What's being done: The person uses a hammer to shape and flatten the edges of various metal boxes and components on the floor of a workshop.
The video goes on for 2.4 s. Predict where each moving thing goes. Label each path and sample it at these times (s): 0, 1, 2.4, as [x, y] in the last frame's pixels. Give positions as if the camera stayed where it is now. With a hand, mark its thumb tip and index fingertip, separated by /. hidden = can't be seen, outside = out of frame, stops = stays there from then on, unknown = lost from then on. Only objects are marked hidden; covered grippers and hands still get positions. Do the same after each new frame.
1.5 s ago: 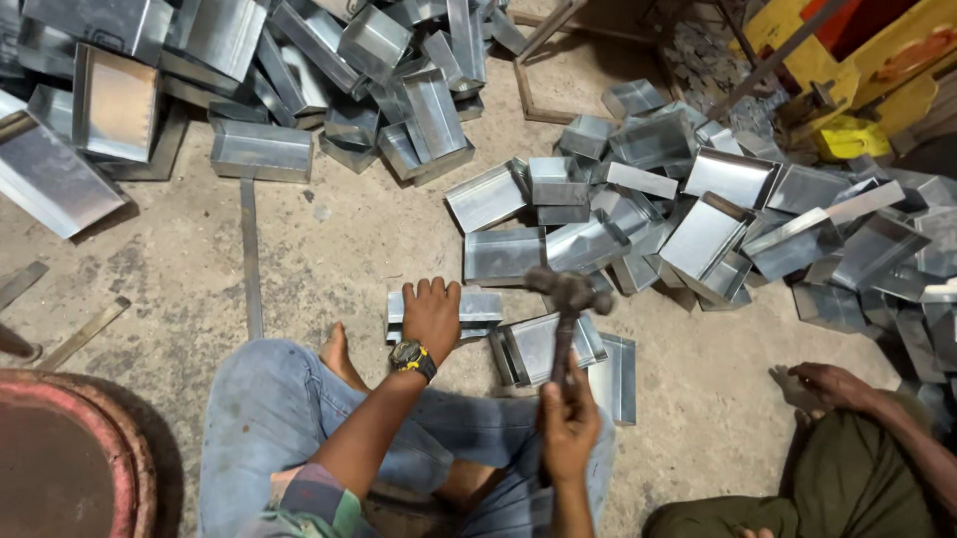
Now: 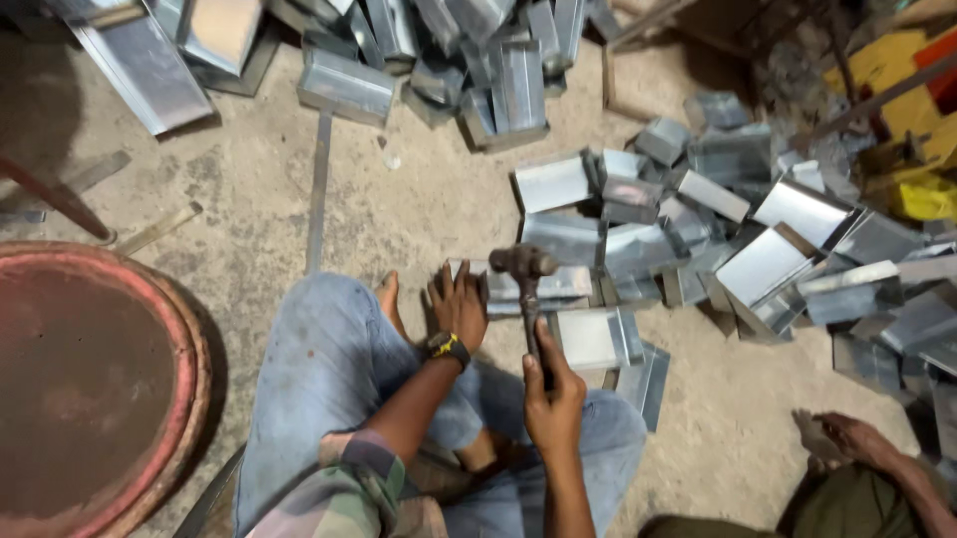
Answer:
ball-peen hammer: [528, 296] [659, 315] [628, 327]
narrow folded sheet metal box: [517, 287] [512, 298] [495, 295]
left hand: [477, 302]/[472, 282] [509, 278]/[511, 272] [490, 292]/[497, 282]
right hand: [531, 365]/[542, 331] [618, 390]/[651, 356] [593, 387]/[618, 362]

